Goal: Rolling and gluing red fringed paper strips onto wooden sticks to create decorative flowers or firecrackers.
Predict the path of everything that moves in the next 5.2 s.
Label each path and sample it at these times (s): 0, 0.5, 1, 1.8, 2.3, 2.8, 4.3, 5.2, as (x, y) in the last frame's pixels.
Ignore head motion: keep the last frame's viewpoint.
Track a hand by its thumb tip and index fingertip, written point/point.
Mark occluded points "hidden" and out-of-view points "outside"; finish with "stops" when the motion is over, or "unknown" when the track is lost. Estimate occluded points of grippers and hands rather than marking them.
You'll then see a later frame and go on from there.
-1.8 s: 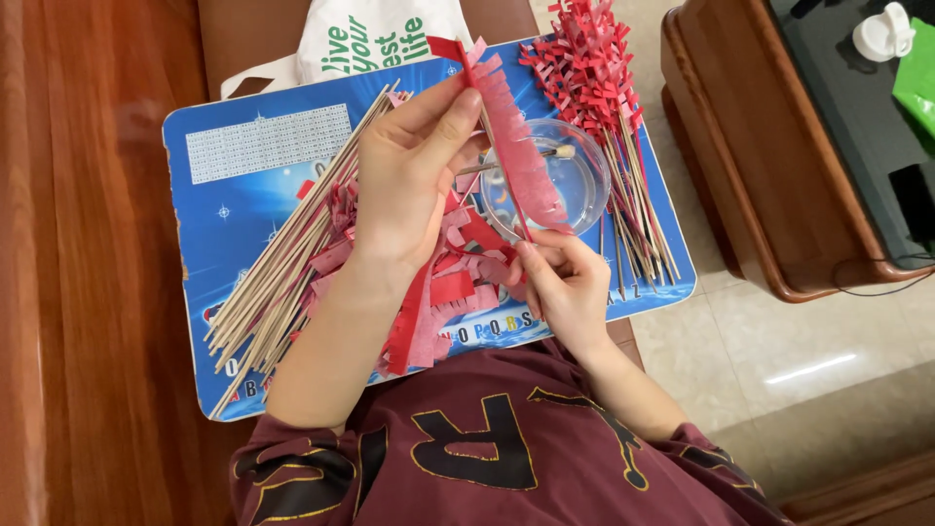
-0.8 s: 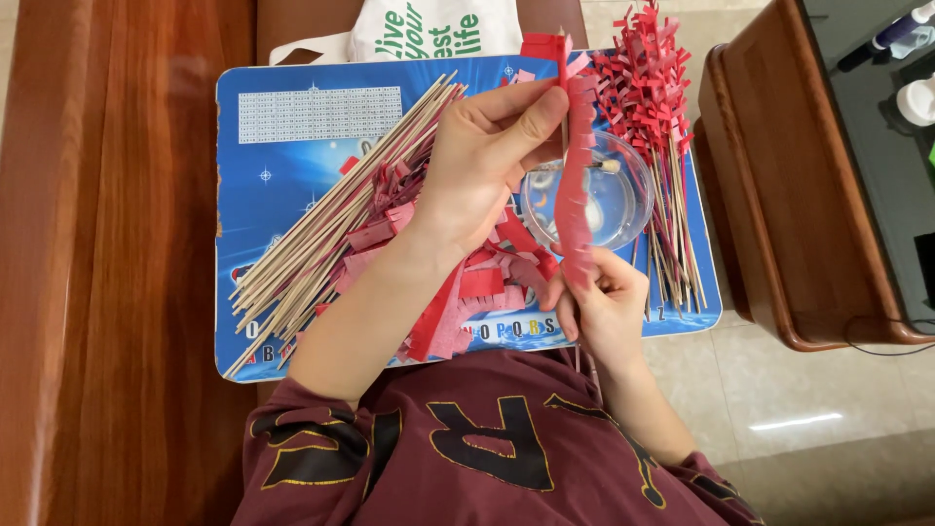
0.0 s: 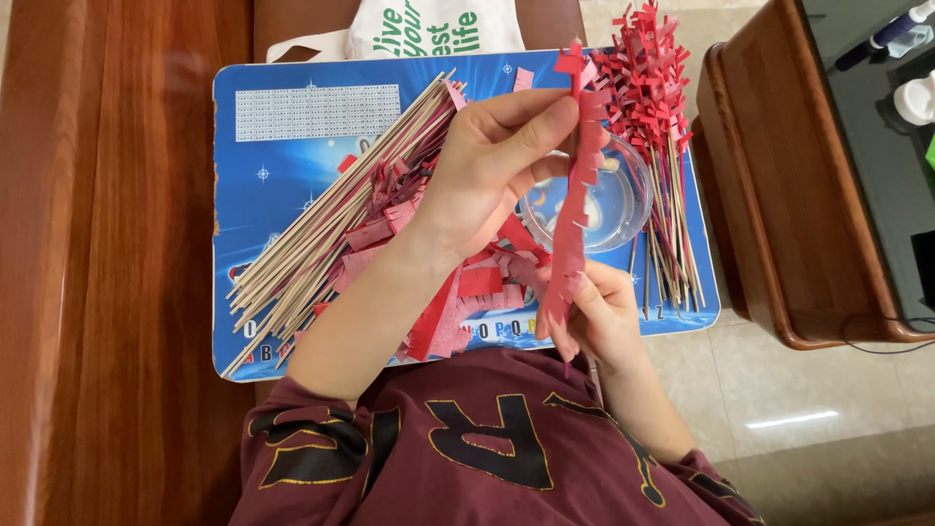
wooden stick with red fringed paper strip: (574, 197) (574, 183) (580, 185) (575, 179) (569, 183) (553, 180) (537, 194) (566, 179)
left hand: (555, 113)/(590, 104) (563, 116)/(577, 95) (574, 128)/(582, 103) (568, 128)/(568, 113) (560, 113)/(558, 70) (516, 84)/(528, 74) (502, 89)/(523, 105) (514, 99)/(539, 75)
right hand: (581, 272)/(545, 275) (562, 266)/(545, 259) (558, 265)/(549, 258) (555, 269)/(555, 258) (558, 267)/(556, 252) (562, 272)/(552, 271) (578, 273)/(554, 289) (565, 261)/(547, 261)

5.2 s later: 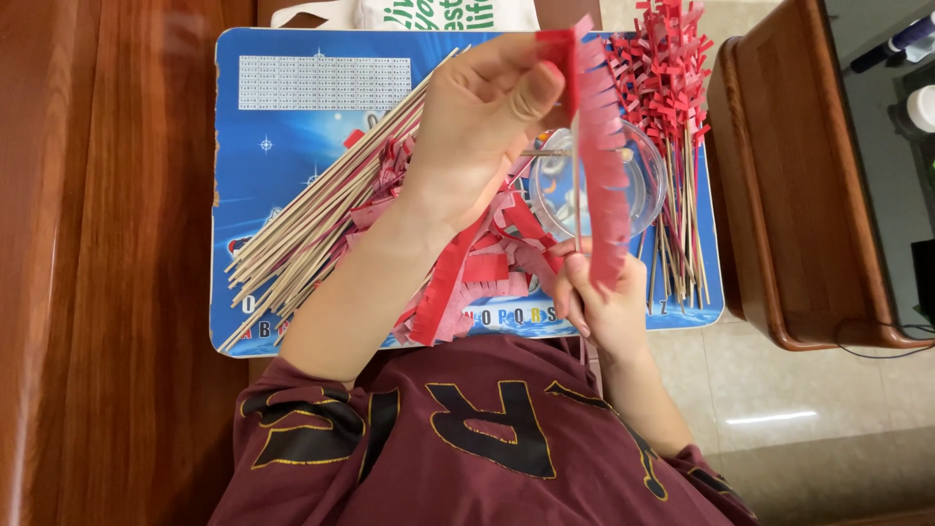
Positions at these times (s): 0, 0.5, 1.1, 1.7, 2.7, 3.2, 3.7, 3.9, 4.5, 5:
wooden stick with red fringed paper strip: (584, 168) (585, 165) (588, 164) (588, 167) (599, 172) (590, 151) (596, 143) (595, 141) (585, 146) (598, 141)
left hand: (542, 79)/(569, 56) (569, 84)/(582, 50) (573, 83)/(585, 56) (573, 78)/(596, 65) (577, 97)/(621, 96) (576, 85)/(593, 59) (585, 87)/(597, 68) (582, 104)/(596, 78) (585, 102)/(599, 78) (587, 100)/(607, 86)
right hand: (575, 253)/(556, 252) (575, 253)/(556, 246) (576, 252)/(555, 255) (576, 250)/(553, 250) (592, 263)/(560, 271) (603, 246)/(569, 233) (583, 242)/(582, 219) (581, 241)/(577, 224) (581, 244)/(573, 230) (592, 240)/(575, 233)

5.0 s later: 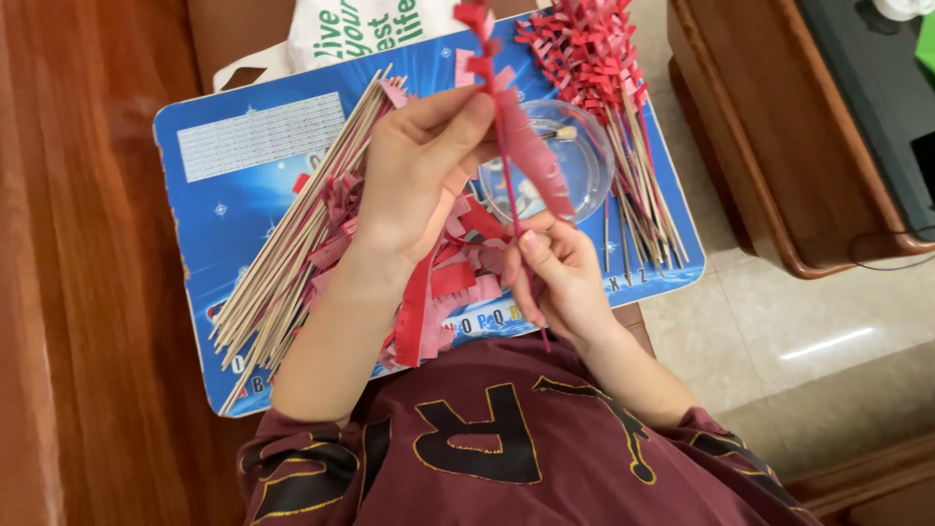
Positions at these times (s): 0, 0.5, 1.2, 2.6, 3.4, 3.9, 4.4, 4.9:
wooden stick with red fringed paper strip: (505, 143) (495, 135) (516, 136) (410, 115) (416, 111) (421, 92) (428, 95) (471, 96)
left hand: (473, 111)/(492, 91) (464, 104)/(481, 80) (488, 121)/(511, 103) (389, 112)/(402, 100) (396, 107)/(409, 89) (390, 82)/(397, 72) (399, 83)/(409, 61) (430, 85)/(455, 61)
right hand: (534, 237)/(516, 233) (527, 235)/(501, 227) (535, 231)/(525, 236) outside/(708, 512) outside (533, 258)/(559, 231) (507, 216)/(518, 205) (523, 208)/(523, 197)

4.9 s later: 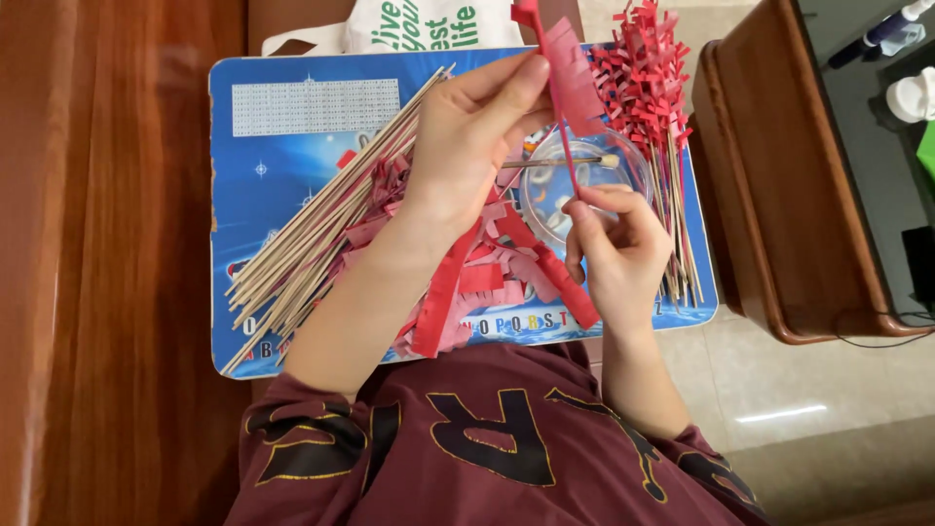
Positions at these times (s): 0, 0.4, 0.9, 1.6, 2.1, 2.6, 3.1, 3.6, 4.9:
wooden stick with red fringed paper strip: (560, 91) (566, 86) (559, 107) (574, 132) (588, 141) (581, 133) (575, 120) (602, 119) (618, 122)
left hand: (530, 71)/(555, 53) (546, 84)/(568, 65) (550, 89)/(560, 77) (567, 119)/(568, 116) (587, 133)/(591, 137) (579, 118)/(582, 118) (567, 103)/(568, 105) (588, 117)/(605, 110) (608, 138)/(626, 126)
right hand: (579, 209)/(582, 197) (587, 208)/(579, 195) (631, 177)/(624, 150) (662, 179)/(656, 137) (645, 190)/(643, 137) (638, 205)/(624, 160) (594, 200)/(606, 184) (610, 197)/(613, 180) (613, 210)/(620, 204)

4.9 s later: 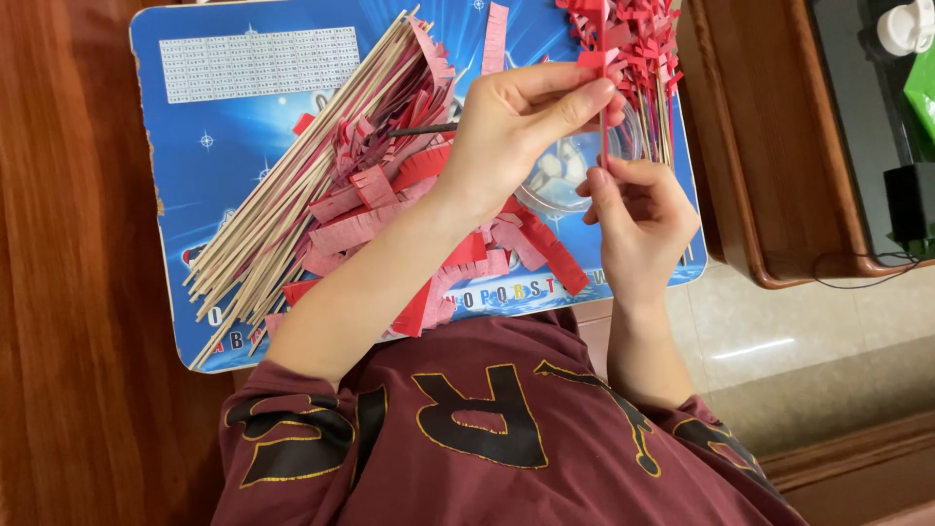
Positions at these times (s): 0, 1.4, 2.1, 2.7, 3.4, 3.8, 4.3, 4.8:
wooden stick with red fringed paper strip: (603, 73) (616, 81) (599, 76) (619, 74) (628, 69) (663, 83) (651, 96) (643, 98)
left hand: (594, 92)/(613, 77) (601, 109)/(625, 100) (588, 96)/(615, 90) (606, 135)/(633, 134) (610, 142)/(618, 136) (609, 130)/(616, 96) (512, 14)/(544, 19) (481, 11)/(491, 5)
right hand: (597, 173)/(604, 166) (610, 185)/(582, 186) (610, 186)/(596, 173) (624, 189)/(598, 183) (610, 188)/(579, 172) (650, 171)/(654, 165) (674, 150)/(678, 152) (662, 153)/(668, 147)

